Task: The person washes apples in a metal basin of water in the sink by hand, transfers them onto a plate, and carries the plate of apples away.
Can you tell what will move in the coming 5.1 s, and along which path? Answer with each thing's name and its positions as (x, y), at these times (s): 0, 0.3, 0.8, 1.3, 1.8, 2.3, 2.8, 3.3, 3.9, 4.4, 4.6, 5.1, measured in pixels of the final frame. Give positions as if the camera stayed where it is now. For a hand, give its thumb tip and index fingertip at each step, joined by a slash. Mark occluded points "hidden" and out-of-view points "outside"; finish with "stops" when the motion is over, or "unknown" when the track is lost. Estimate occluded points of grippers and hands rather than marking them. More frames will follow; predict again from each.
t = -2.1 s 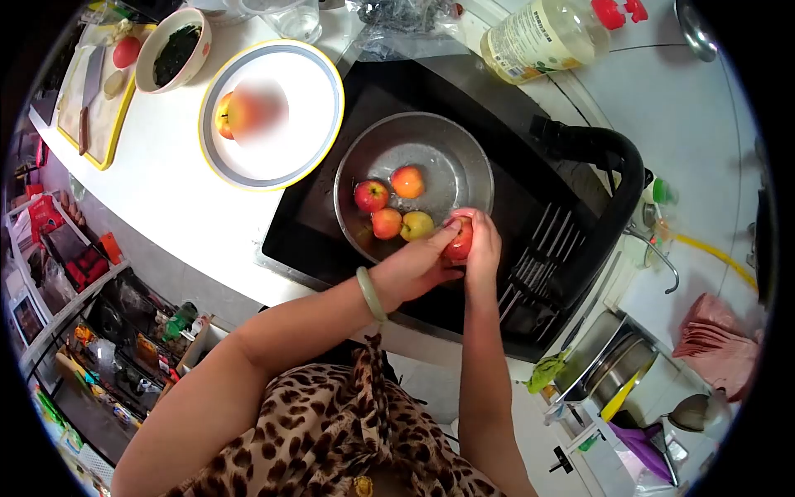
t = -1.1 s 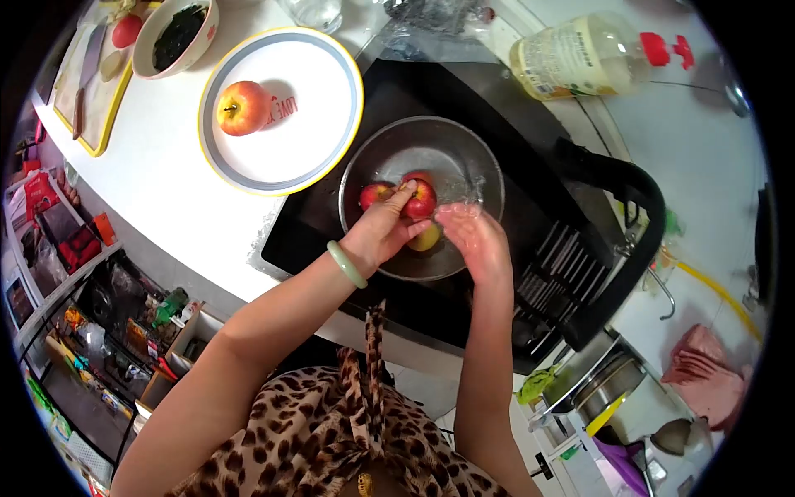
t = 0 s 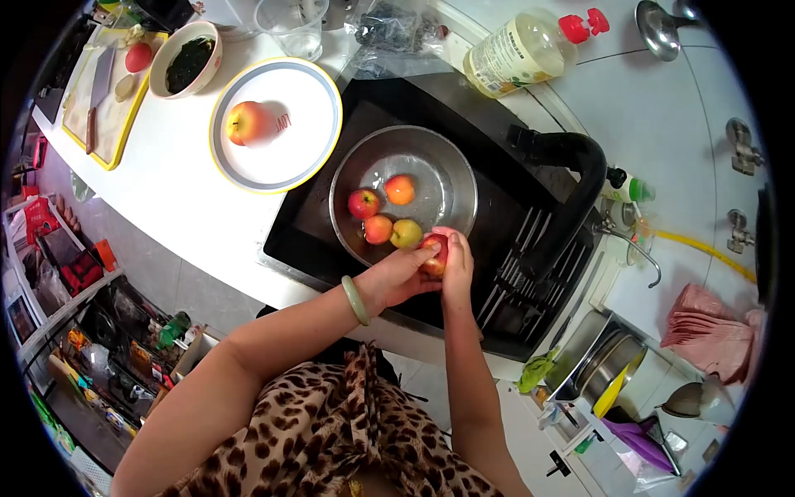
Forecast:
red and green apple: (434, 255) (429, 243) (494, 229) (486, 244) (481, 234) (423, 226) (380, 147) (287, 99) stops
orange-red apple: (399, 190) (399, 190) (399, 190) (399, 190) (399, 190) (399, 190) (399, 190) (399, 190) (394, 211) (383, 201) (419, 221) (438, 251)
left hand: (437, 243)/(446, 244) (439, 240)/(434, 228) (512, 261)/(520, 217) (501, 249)/(515, 228) (478, 215)/(498, 227) (419, 208)/(438, 220) (369, 204)/(400, 212) (376, 233)/(392, 231) (389, 189)/(394, 195) (381, 179)/(392, 182) (419, 201)/(432, 202) (434, 229)/(434, 230)
right hand: (454, 236)/(435, 232) (498, 222)/(492, 214) (605, 160)/(594, 175) (603, 160)/(590, 170) (603, 167)/(589, 180) (464, 244)/(480, 208) (364, 167)/(383, 113) (311, 111)/(308, 65) (394, 213)/(406, 191) (427, 191)/(413, 195) (429, 205)/(429, 193) (452, 232)/(439, 223)

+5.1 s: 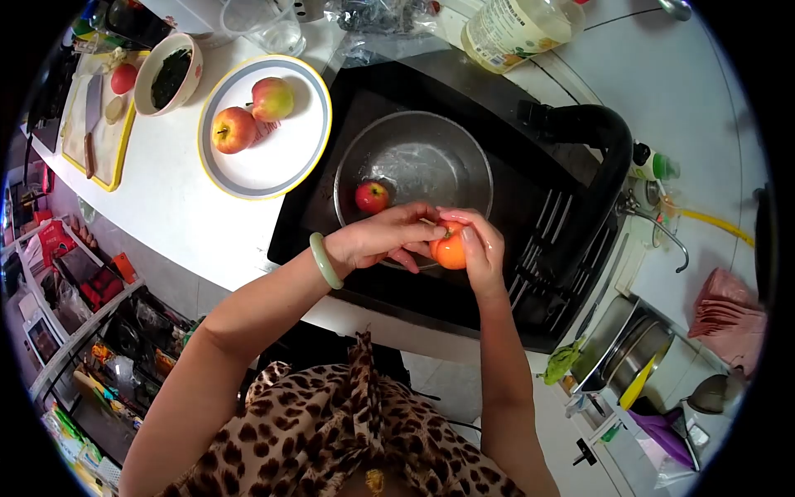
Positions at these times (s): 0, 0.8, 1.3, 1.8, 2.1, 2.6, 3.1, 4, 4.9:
orange-red apple: (451, 245) (441, 261) (444, 256) (442, 248) (402, 216) (402, 193) (412, 201) (408, 195) (401, 201)
left hand: (442, 225)/(444, 223) (432, 251)/(444, 233) (435, 242)/(440, 228) (411, 216)/(425, 214) (389, 188)/(405, 196) (386, 169)/(398, 168) (405, 183)/(412, 175) (397, 173)/(405, 170) (387, 180)/(397, 177)
right hand: (463, 226)/(448, 216) (441, 246)/(437, 234) (443, 240)/(439, 227) (449, 230)/(437, 222) (441, 180)/(430, 171) (425, 193)/(426, 185) (424, 199)/(429, 190) (427, 195)/(427, 183) (460, 183)/(453, 178)

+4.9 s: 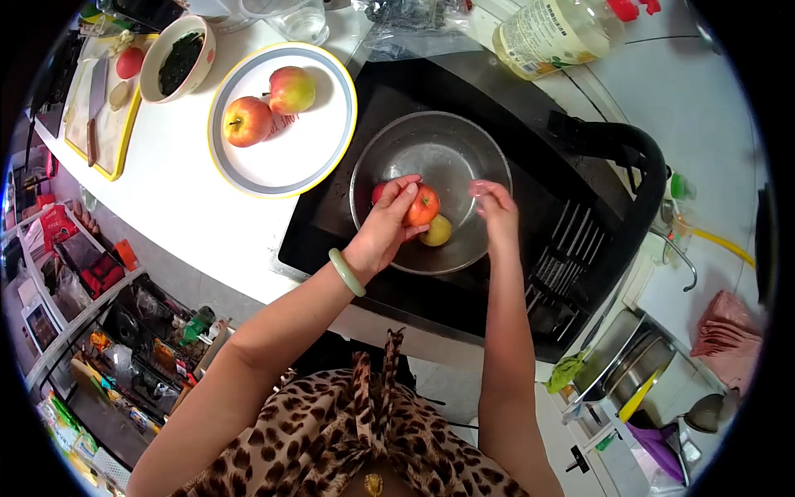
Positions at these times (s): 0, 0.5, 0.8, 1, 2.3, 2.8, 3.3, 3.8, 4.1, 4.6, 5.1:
orange-red apple: (421, 205) (422, 199) (459, 243) (459, 249) (451, 224) (405, 202) (448, 208) (446, 220) (444, 223) (447, 252) (398, 185)
left hand: (410, 184)/(420, 181) (411, 175)/(427, 180) (454, 215)/(466, 219) (454, 219)/(469, 222) (443, 200)/(463, 205) (404, 190)/(404, 188) (439, 185)/(466, 202) (427, 202)/(450, 231) (430, 198)/(449, 204) (436, 226)/(455, 229) (384, 165)/(395, 175)
right hand: (482, 190)/(475, 184) (449, 211)/(446, 198) (475, 204)/(450, 206) (475, 234)/(466, 217) (454, 214)/(452, 203) (469, 151)/(456, 153) (453, 193)/(449, 178) (434, 227)/(447, 193) (436, 230)/(449, 194) (452, 246)/(447, 228) (456, 152)/(444, 151)

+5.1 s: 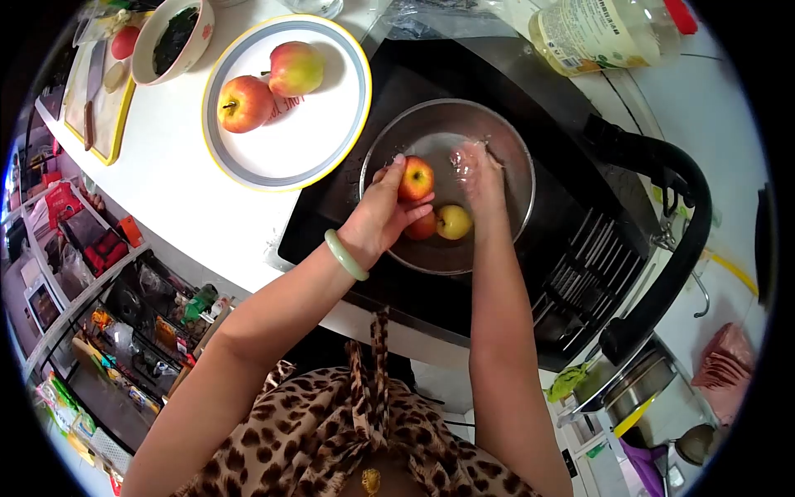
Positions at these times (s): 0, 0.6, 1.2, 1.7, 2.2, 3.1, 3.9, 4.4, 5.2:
orange-red apple: (414, 179) (479, 255) (480, 249) (466, 232) (442, 217) (484, 252) (481, 250) (462, 247) (477, 244)
left hand: (400, 156)/(411, 166) (488, 234)/(494, 237) (482, 229)/(495, 227) (459, 211)/(478, 213) (432, 198)/(444, 200) (492, 229)/(500, 230) (479, 233)/(492, 238) (459, 224)/(473, 225) (474, 222)/(487, 225)
right hand: (478, 145)/(465, 143) (496, 228)/(475, 221) (503, 228)/(486, 209) (468, 230)/(475, 209) (481, 175)/(467, 170) (510, 222)/(488, 220) (506, 219)/(478, 220) (481, 217)/(455, 219) (461, 265)/(489, 215)

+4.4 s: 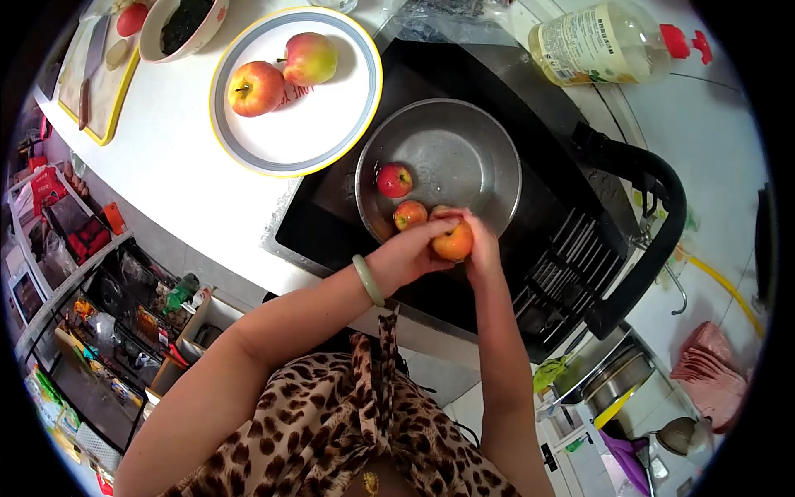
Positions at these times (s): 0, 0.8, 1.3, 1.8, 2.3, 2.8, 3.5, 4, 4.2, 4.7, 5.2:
orange-red apple: (452, 239) (468, 234) (452, 258) (317, 151) (264, 136) stops
yellow apple: (441, 215) (441, 215) (441, 215) (441, 215) (441, 215) (457, 218) (413, 182) (467, 253) (462, 259) (464, 261) (464, 246)
left hand: (452, 216)/(463, 218) (467, 214)/(478, 218) (446, 225)/(467, 232) (413, 199)/(436, 212) (407, 206)/(436, 212) (414, 181)/(427, 189) (402, 160)/(416, 168) (467, 221)/(479, 227) (463, 231)/(481, 235) (466, 226)/(486, 234) (461, 228)/(478, 234)
right hand: (471, 211)/(446, 212) (454, 254)/(482, 208) (434, 283)/(464, 233) (292, 194)/(322, 106) (287, 164)/(307, 101) (443, 229)/(465, 201) (466, 189)/(449, 182) (487, 225)/(467, 217) (475, 236)/(474, 224) (477, 240)/(474, 225) (481, 227)/(465, 219)

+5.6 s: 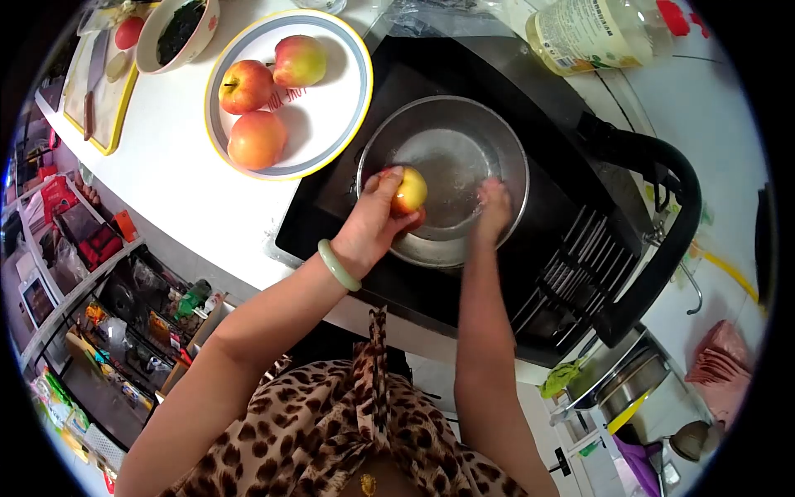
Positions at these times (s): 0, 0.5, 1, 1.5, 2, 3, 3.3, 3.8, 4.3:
orange-red apple: (256, 139) (256, 139) (256, 139) (256, 139) (256, 139) (503, 246) (545, 228) (539, 257) (508, 330)
yellow apple: (406, 190) (467, 235) (469, 246) (466, 255) (406, 231) (523, 190) (551, 177) (544, 199) (543, 268)
left hand: (398, 169)/(404, 172) (473, 211)/(483, 215) (472, 227)/(486, 235) (468, 234)/(483, 236) (404, 209)/(418, 216) (499, 157)/(528, 192) (525, 141)/(555, 175) (520, 161)/(551, 197) (535, 234)/(550, 268)
right hand: (498, 182)/(487, 178) (488, 204)/(466, 198) (488, 212)/(466, 213) (493, 224)/(462, 226) (426, 194)/(433, 164) (652, 244)/(638, 224) (674, 179)/(661, 189) (674, 172)/(663, 181) (670, 171)/(658, 181)

